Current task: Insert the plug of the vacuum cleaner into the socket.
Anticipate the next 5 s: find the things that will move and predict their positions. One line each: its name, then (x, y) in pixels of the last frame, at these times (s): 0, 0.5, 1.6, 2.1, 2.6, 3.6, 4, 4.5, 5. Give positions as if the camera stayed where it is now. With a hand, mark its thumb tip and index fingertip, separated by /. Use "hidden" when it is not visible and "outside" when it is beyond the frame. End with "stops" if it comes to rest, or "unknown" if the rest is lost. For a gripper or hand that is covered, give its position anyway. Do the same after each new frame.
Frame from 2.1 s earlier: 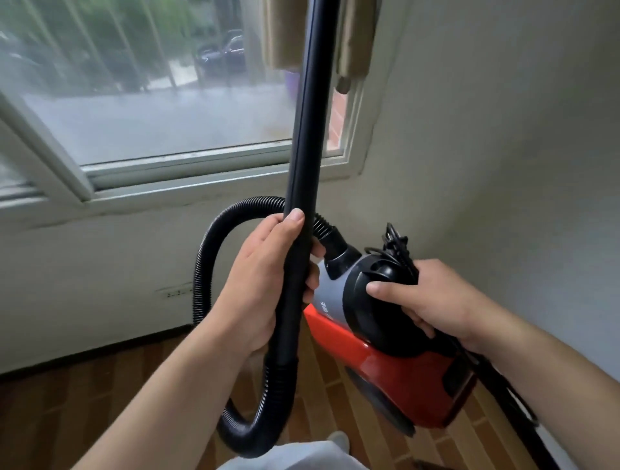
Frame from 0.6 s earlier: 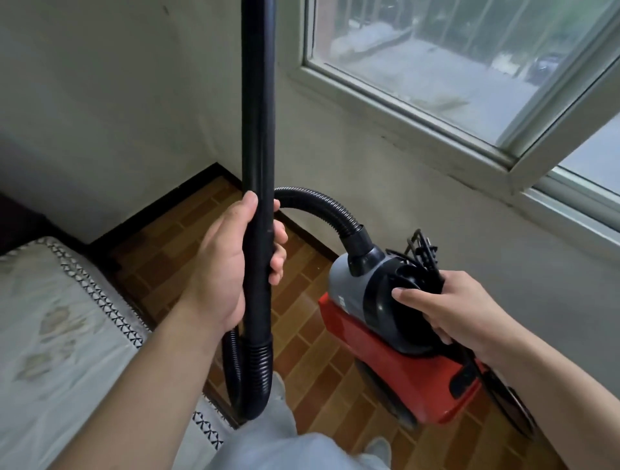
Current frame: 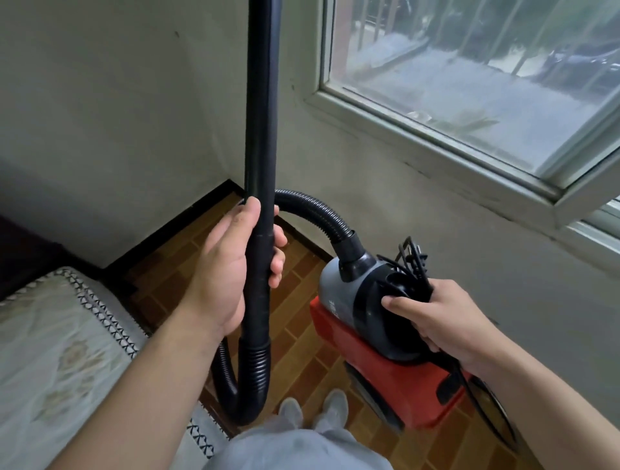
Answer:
red canister vacuum cleaner: (389, 344) (370, 305) (367, 416) (328, 399) (315, 384) (304, 378) (302, 376) (298, 379) (298, 379)
black vacuum wand with hose: (261, 165) (304, 124) (518, 273) (473, 281) (386, 289) (371, 312) (372, 319) (396, 349) (360, 400)
black power plug with cord: (414, 260) (401, 239) (444, 465) (345, 454) (318, 413) (305, 399) (302, 400) (292, 405) (284, 408)
left hand: (256, 198)/(277, 210) (292, 157)/(308, 175) (440, 319)/(444, 306) (403, 322)/(396, 313) (356, 330)/(355, 328) (348, 336)/(349, 335) (347, 339)/(349, 338) (354, 355)/(355, 346) (332, 384)/(336, 366)
right hand: (385, 298)/(410, 313) (370, 268)/(380, 278) (399, 418)/(397, 431) (341, 407)/(337, 410) (319, 383)/(317, 388) (300, 368)/(302, 372) (298, 375)/(302, 377) (288, 389)/(289, 385) (280, 389)/(278, 385)

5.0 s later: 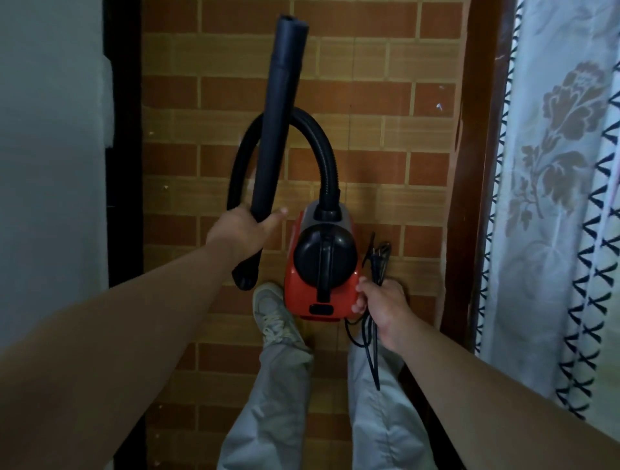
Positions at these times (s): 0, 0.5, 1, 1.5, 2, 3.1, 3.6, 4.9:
black vacuum wand with hose: (273, 141) (337, 181) (340, 204) (309, 217) (286, 248) stops
black power plug with cord: (379, 257) (370, 248) (369, 238) (381, 242) (407, 247) (449, 230) (464, 239) hidden
left hand: (286, 206)/(258, 218) (300, 223)/(283, 218) (312, 221)/(291, 217) (321, 238)/(320, 223) (348, 274)/(355, 260) (380, 269)/(383, 267) (398, 268)/(402, 265) unknown
right hand: (359, 284)/(357, 289) (361, 270)/(355, 272) (359, 261)/(352, 261) (376, 265)/(374, 265) (401, 271)/(398, 270) (441, 264)/(443, 263) (466, 273)/(461, 272) unknown

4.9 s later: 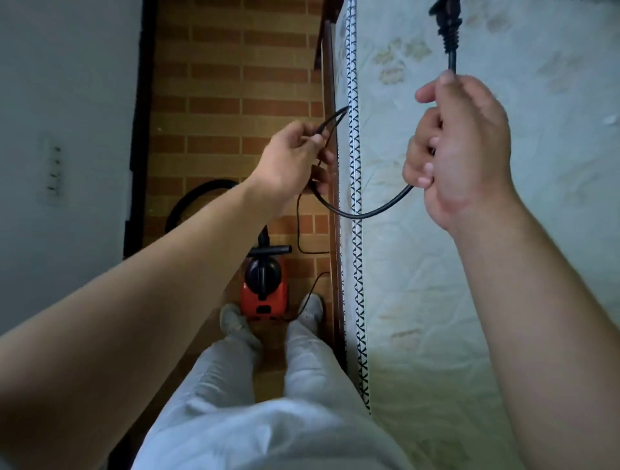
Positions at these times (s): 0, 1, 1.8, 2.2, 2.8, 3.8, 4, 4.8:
black power plug with cord: (448, 17) (401, 109) outside outside outside outside outside outside
left hand: (318, 139)/(324, 143) (283, 328)/(287, 329) outside outside outside outside outside outside
right hand: (442, 81)/(422, 105) (408, 205)/(432, 265) outside outside outside outside outside outside

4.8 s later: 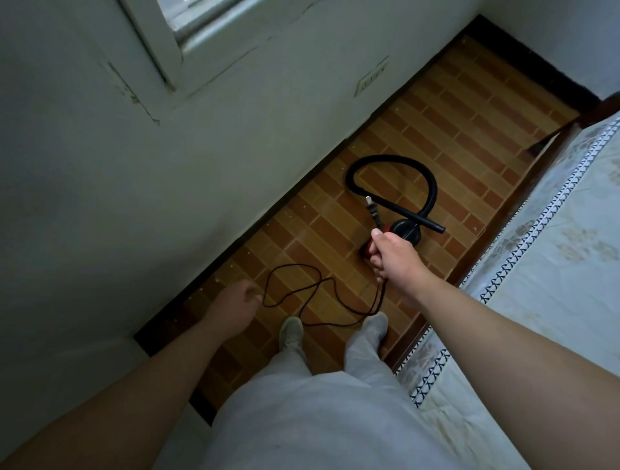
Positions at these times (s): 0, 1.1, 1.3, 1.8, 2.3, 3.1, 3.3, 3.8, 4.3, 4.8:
black power plug with cord: (372, 207) (468, 136) (463, 117) (475, 96) (461, 84) (385, 74) (379, 76) (375, 83) stops
left hand: (259, 295)/(256, 286) (365, 197)/(371, 198) (352, 185)/(359, 188) (392, 140)/(401, 145) (410, 119)/(416, 122) (366, 98)/(368, 97) (364, 102)/(367, 100) (360, 110)/(362, 108) (355, 113)/(358, 112) (354, 114)/(355, 115)
right hand: (375, 229)/(369, 252) (451, 162)/(441, 163) (454, 139)/(441, 145) (456, 120)/(449, 126) (443, 109)/(439, 114) (381, 88)/(378, 91) (377, 87)/(373, 93) (373, 92)/(370, 97) stops

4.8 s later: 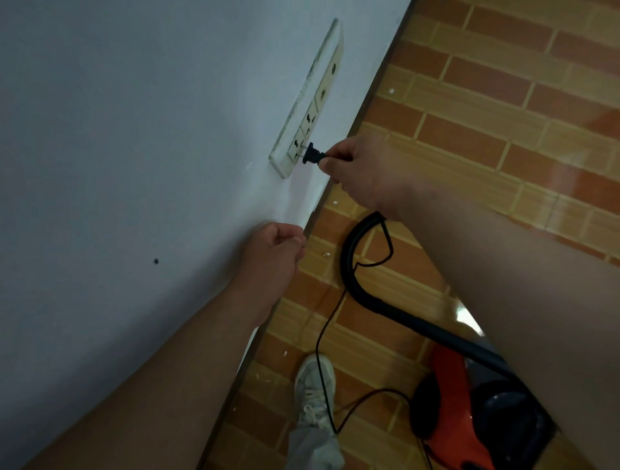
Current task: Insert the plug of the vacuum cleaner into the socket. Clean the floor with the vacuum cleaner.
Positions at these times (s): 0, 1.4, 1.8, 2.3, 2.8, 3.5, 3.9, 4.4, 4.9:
black vacuum wand with hose: (455, 342) (455, 342) (455, 342) (499, 376) (488, 367) (550, 403) outside hidden hidden
left hand: (297, 240)/(303, 234) (398, 343)/(400, 340) outside outside/(440, 438) outside/(453, 419) (483, 458)/(463, 408) outside unknown
right hand: (325, 155)/(323, 168) (578, 326)/(581, 320) (616, 463)/outside (595, 429)/(617, 403) (590, 420)/(592, 413) outside outside unknown

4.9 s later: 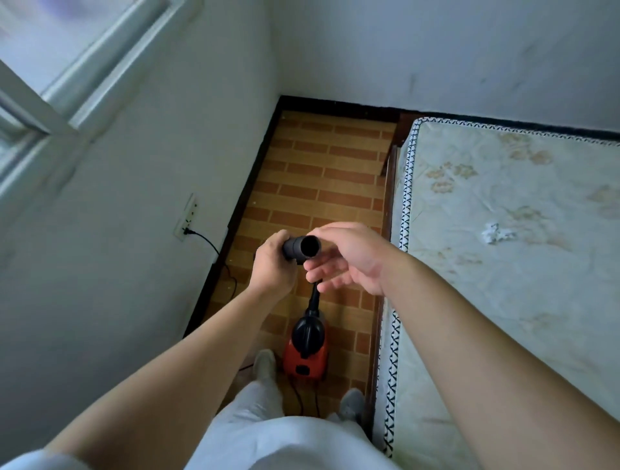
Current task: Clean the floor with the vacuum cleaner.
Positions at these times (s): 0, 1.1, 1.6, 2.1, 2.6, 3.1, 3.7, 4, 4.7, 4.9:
black vacuum wand with hose: (298, 248) (190, 113) (165, 113) (167, 149) (183, 268) (229, 318) (252, 340) (267, 342) (269, 344) (268, 347)
left hand: (293, 259)/(300, 251) (147, 60)/(140, 56) (98, 51)/(117, 63) (176, 127)/(201, 141) (200, 230)/(212, 238) (233, 292)/(243, 297) (264, 316)/(271, 318) (276, 351)/(284, 353) (291, 363)/(288, 363) (291, 361)/(289, 360)
right hand: (316, 234)/(307, 242) (246, 142)/(257, 111) (246, 151)/(257, 149) (263, 197)/(264, 193) (275, 241)/(276, 235) (280, 281)/(281, 274) (289, 320)/(289, 318) (297, 323)/(298, 319) (299, 328)/(301, 323) (298, 328)/(300, 324)

